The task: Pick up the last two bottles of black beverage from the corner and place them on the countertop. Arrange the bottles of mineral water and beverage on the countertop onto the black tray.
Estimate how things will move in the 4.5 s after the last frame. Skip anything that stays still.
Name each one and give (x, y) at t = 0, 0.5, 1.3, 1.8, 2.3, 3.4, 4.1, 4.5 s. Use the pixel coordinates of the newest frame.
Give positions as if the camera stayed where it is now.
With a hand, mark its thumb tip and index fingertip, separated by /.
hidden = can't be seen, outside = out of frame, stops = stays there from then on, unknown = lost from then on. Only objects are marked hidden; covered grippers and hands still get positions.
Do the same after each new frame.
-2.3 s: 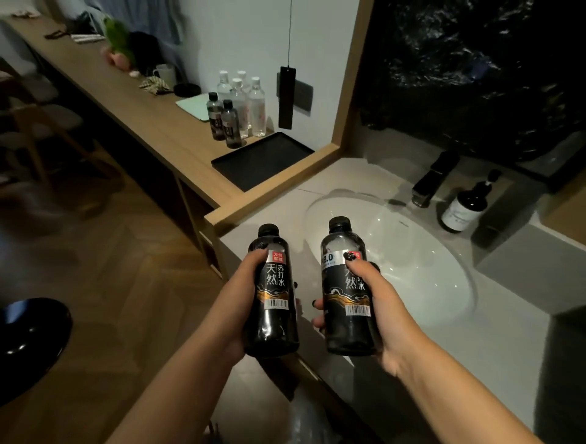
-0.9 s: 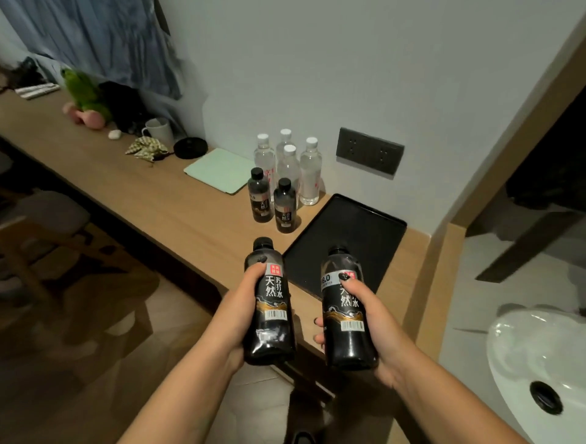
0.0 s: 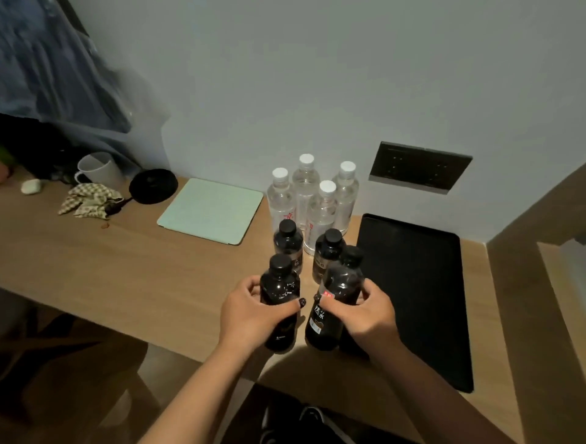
black beverage bottle: (280, 304) (285, 279) (282, 260) stops
black beverage bottle: (334, 299) (326, 289) (321, 283) stops
clear white-capped water bottle: (343, 199) (343, 199) (343, 199) (343, 199) (348, 199) (408, 209) (409, 206) (409, 195)
clear white-capped water bottle: (306, 188) (306, 188) (306, 188) (306, 188) (309, 188) (309, 189) (318, 161) (373, 66)
left hand: (302, 306)/(275, 284) (302, 289)/(284, 267) (290, 179)/(278, 146) (310, 170)/(318, 152) (309, 165)/(319, 152) (309, 169)/(320, 152) (321, 139)/(320, 131) (376, 9)/outside
right hand: (320, 302)/(335, 287) (309, 300)/(323, 275) (353, 256)/(354, 240) (352, 177)/(334, 161) (341, 163)/(359, 164) (418, 175)/(431, 171) (416, 173)/(435, 165) (376, 137)/(427, 84)

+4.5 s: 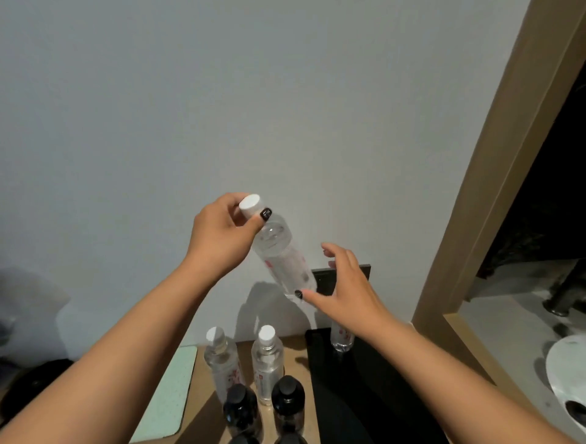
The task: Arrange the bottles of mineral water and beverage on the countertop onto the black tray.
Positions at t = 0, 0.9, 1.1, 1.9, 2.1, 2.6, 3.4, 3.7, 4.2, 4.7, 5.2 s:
clear white-capped water bottle: (342, 334) hidden hidden (356, 313) (352, 313) (348, 313) (345, 309) stops
clear white-capped water bottle: (279, 249) (345, 286) (341, 285) (396, 299) (384, 308) (375, 312) (374, 311) (378, 305) stops
clear white-capped water bottle: (223, 363) (223, 363) (223, 363) (223, 363) (223, 363) (223, 363) (223, 363) (223, 363) (215, 369) (212, 284) (339, 311)
left hand: (269, 212)/(262, 201) (310, 196)/(393, 231) (341, 212)/(364, 229) (359, 297)/(355, 276) (357, 298)/(350, 276) (348, 292)/(344, 280) (335, 290)/(326, 272) (265, 303)/(265, 291) (226, 339)/(216, 335) (220, 255)/(215, 246) (344, 277)/(337, 263)
right hand: (299, 292)/(321, 240) (351, 359)/(306, 325) (381, 247)/(367, 255) (394, 269)/(397, 252) (381, 282)/(382, 266) (374, 292)/(378, 276) (374, 285)/(385, 261) (326, 297)/(327, 281) (264, 345)/(259, 336) (250, 315)/(262, 277) (328, 339)/(335, 302)

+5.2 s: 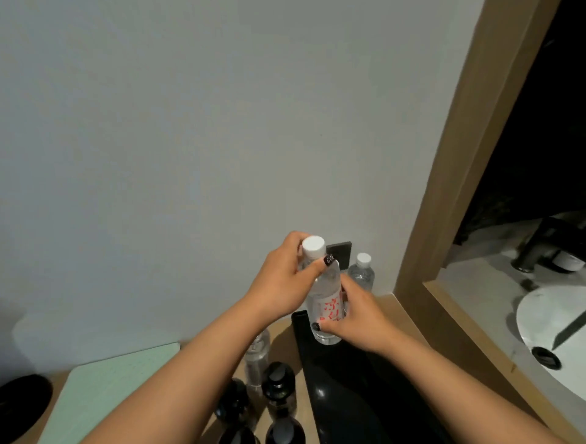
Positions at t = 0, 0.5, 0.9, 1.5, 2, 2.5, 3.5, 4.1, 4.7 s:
clear white-capped water bottle: (322, 293) (350, 317) (350, 316) (342, 318) (342, 316) (338, 323) (350, 303) (353, 312) (346, 308)
clear white-capped water bottle: (257, 357) (257, 357) (257, 357) (257, 357) (258, 353) (248, 329) (360, 365) (380, 339) (372, 307)
left hand: (325, 258)/(317, 244) (354, 300)/(350, 282) (341, 297)/(340, 290) (293, 281)/(302, 278) (265, 325)/(259, 316) (239, 303)/(235, 295) (365, 356)/(360, 324) (355, 314)/(353, 293) (355, 309)/(342, 285)
right hand: (313, 322)/(318, 284) (340, 347)/(347, 314) (337, 342)/(345, 316) (335, 341)/(344, 315) (343, 332)/(359, 295) (338, 337)/(353, 297) (344, 410)/(367, 358) (371, 371)/(380, 341) (355, 322)/(370, 300)

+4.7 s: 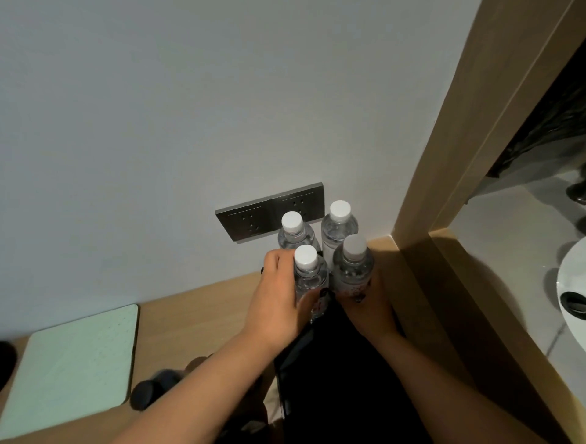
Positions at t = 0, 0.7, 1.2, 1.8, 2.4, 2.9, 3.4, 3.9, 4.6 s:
black beverage bottle: (159, 407) (159, 407) (159, 407) (82, 419) (180, 431) (323, 376) (304, 328) (318, 329) (312, 343)
black beverage bottle: (233, 376) (233, 376) (233, 376) (233, 376) (233, 376) (235, 378) (234, 372) (238, 371) (216, 372)
left hand: (321, 284)/(304, 250) (303, 296)/(275, 250) (166, 367)/(163, 340) (69, 386)/(69, 374) (138, 377)/(160, 346) (232, 377)/(239, 346) (236, 356)/(234, 342) (244, 349)/(239, 333) (213, 358)/(205, 338)
right hand: (329, 288)/(353, 257) (336, 313)/(373, 275) (264, 377)/(297, 321) (156, 429)/(166, 370) outside/(210, 401) (297, 399)/(325, 372) (290, 357)/(308, 324) (302, 352)/(325, 311) (332, 370)/(371, 326)

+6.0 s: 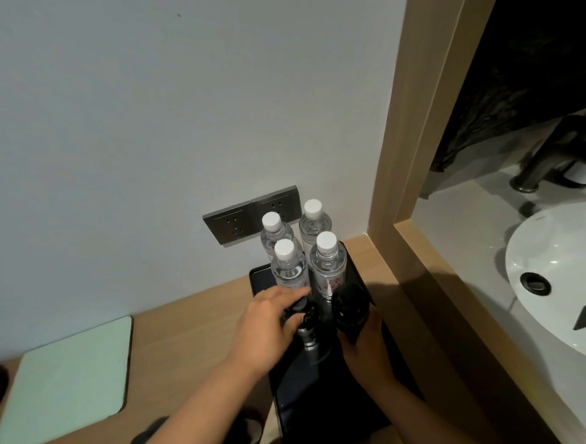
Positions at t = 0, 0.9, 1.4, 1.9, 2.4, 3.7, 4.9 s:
black beverage bottle: (154, 432) (154, 432) outside (98, 431) outside (318, 353) (319, 364)
black beverage bottle: (245, 430) (245, 430) (245, 430) (245, 430) (245, 430) (235, 425) (378, 336)
black beverage bottle: (351, 311) (345, 309) (345, 299) stops
left hand: (303, 315)/(311, 285) (233, 381)/(230, 344) (177, 430)/(172, 400) (77, 377)/(71, 381) (10, 405)/outside (232, 433)/(228, 415) (335, 368)/(318, 320)
right hand: (338, 334)/(356, 302) (337, 355)/(362, 315) (220, 430)/(219, 391) (209, 442)/(214, 397) outside/(94, 425) (301, 380)/(323, 345) (365, 384)/(386, 338)

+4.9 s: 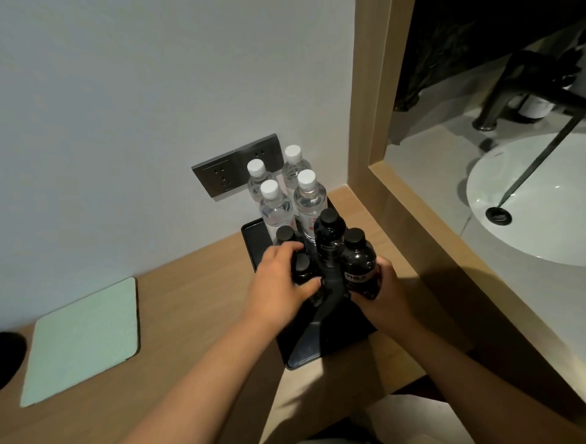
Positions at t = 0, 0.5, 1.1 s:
black beverage bottle: (360, 265) (347, 269) (341, 267)
left hand: (319, 277)/(303, 243) (303, 281)/(300, 248) (305, 281)/(299, 242)
right hand: (348, 297)/(364, 259) (343, 290)/(349, 252) (340, 292)/(345, 254)

